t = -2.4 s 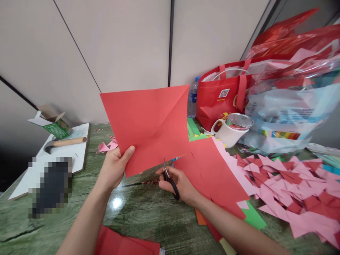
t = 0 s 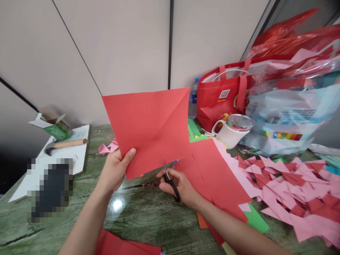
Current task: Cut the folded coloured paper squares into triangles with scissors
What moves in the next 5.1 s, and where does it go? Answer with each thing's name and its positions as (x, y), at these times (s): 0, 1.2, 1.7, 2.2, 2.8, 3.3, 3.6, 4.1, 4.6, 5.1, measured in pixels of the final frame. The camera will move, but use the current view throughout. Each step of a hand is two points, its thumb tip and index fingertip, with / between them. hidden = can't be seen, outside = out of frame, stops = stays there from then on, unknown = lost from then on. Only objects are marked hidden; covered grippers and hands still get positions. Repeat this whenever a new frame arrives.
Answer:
creased red paper square: (151, 132) (156, 127) (156, 128) (160, 134) (159, 134) (159, 134) (158, 133) (165, 140) stops
left hand: (137, 151)/(140, 146) (136, 151)/(140, 145) (137, 151)/(141, 145) (141, 154)/(145, 148) (141, 154)/(146, 149) (141, 154)/(145, 149) (141, 154)/(145, 149) (147, 156)/(151, 155) stops
right hand: (160, 187)/(159, 179) (160, 188)/(161, 180) (160, 187)/(161, 181) (160, 187)/(165, 185) (161, 186)/(165, 184) (161, 185)/(162, 180) (161, 184)/(162, 180) (161, 184)/(166, 184) stops

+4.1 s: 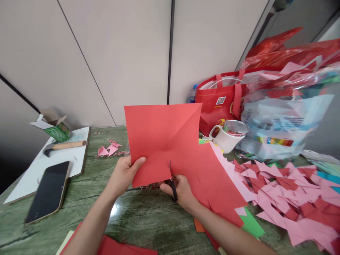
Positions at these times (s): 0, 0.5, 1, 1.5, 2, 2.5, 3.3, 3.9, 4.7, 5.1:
creased red paper square: (164, 143) (164, 143) (163, 142) (164, 142) (166, 145) (166, 146) (161, 148) (160, 149) (130, 150) (143, 153)
black-handled scissors: (172, 182) (172, 182) (172, 181) (173, 181) (174, 183) (174, 182) (174, 182) (174, 182) (165, 189) (167, 192)
left hand: (146, 158)/(150, 157) (145, 158)/(149, 156) (146, 158)/(149, 156) (146, 158)/(150, 156) (147, 160)/(151, 158) (147, 160)/(151, 156) (146, 160)/(151, 156) (146, 161)/(149, 154) (129, 154)/(130, 153) (137, 158)/(139, 154)
right hand: (160, 186)/(164, 186) (160, 185)/(166, 188) (160, 185)/(165, 189) (160, 184)/(164, 187) (160, 186)/(159, 182) (159, 184)/(162, 188) (160, 183)/(160, 183) (160, 184)/(160, 187) (158, 203)/(154, 194) (161, 206)/(155, 193)

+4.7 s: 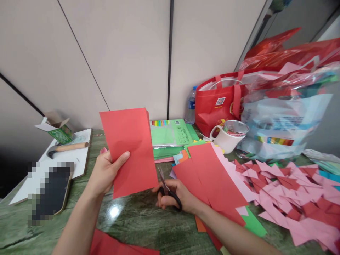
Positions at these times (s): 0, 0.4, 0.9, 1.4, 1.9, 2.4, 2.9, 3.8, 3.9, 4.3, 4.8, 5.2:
creased red paper square: (132, 151) (144, 154) (156, 159) (156, 157) stops
black-handled scissors: (166, 189) (169, 192) (172, 187) (174, 184) (175, 183) stops
left hand: (131, 154)/(132, 153) (138, 158)/(140, 155) (146, 161)/(147, 156) (147, 161)/(148, 159) (148, 161)/(148, 161) (147, 162)/(148, 161) stops
right hand: (159, 203)/(156, 194) (162, 205)/(156, 192) (166, 199)/(158, 172) (166, 193)/(159, 174) (164, 190)/(161, 175) (166, 189)/(160, 173) (165, 190)/(162, 179) stops

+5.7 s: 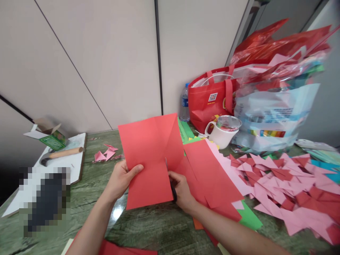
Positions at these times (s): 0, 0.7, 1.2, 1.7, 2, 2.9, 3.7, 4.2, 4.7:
creased red paper square: (152, 158) (156, 161) (156, 162) (157, 162) (156, 162) (159, 169) stops
left hand: (143, 166)/(144, 164) (144, 169)/(146, 168) (144, 169)/(146, 167) (144, 169)/(146, 167) (144, 169)/(147, 167) (145, 169)/(147, 170) stops
right hand: (159, 187)/(159, 181) (159, 187)/(159, 176) (159, 186)/(160, 180) (160, 185)/(160, 181) (161, 185)/(159, 181) (159, 185)/(158, 171) (159, 183)/(159, 171) (159, 183)/(158, 168) (160, 182)/(158, 173)

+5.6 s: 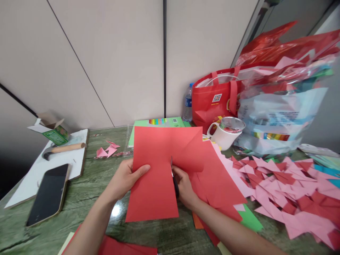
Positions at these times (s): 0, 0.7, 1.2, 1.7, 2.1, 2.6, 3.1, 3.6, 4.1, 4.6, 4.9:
creased red paper square: (163, 166) (162, 167) (162, 168) (163, 168) (161, 166) (161, 176) stops
left hand: (149, 166)/(151, 169) (151, 167)/(152, 169) (151, 166)/(153, 168) (151, 167)/(153, 169) (145, 163)/(148, 160) (150, 165)/(151, 163) (150, 166)/(151, 164) stops
right hand: (163, 179)/(161, 167) (165, 177)/(162, 170) (164, 178)/(162, 171) (166, 176)/(163, 171) (164, 180)/(162, 173) (160, 183)/(159, 167) (162, 182)/(162, 168) (162, 180)/(159, 171) (161, 182)/(159, 174) (162, 183)/(160, 174) (163, 181)/(161, 176)

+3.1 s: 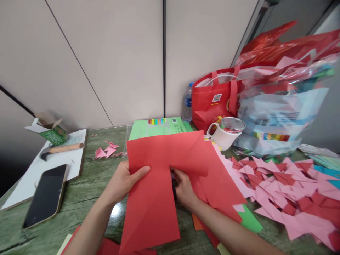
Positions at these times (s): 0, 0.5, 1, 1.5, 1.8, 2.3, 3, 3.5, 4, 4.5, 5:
left hand: (150, 167)/(151, 165) (150, 167)/(152, 167) (150, 166)/(151, 167) (149, 166)/(151, 167) (150, 166)/(151, 167) (150, 166)/(152, 168) (151, 166)/(152, 168) (153, 169)/(154, 171) stops
right hand: (162, 183)/(161, 168) (161, 181)/(158, 171) (161, 183)/(159, 175) (161, 184)/(159, 175) (162, 182)/(161, 177) (162, 181)/(160, 176) (161, 181)/(160, 176) (164, 178)/(162, 171) stops

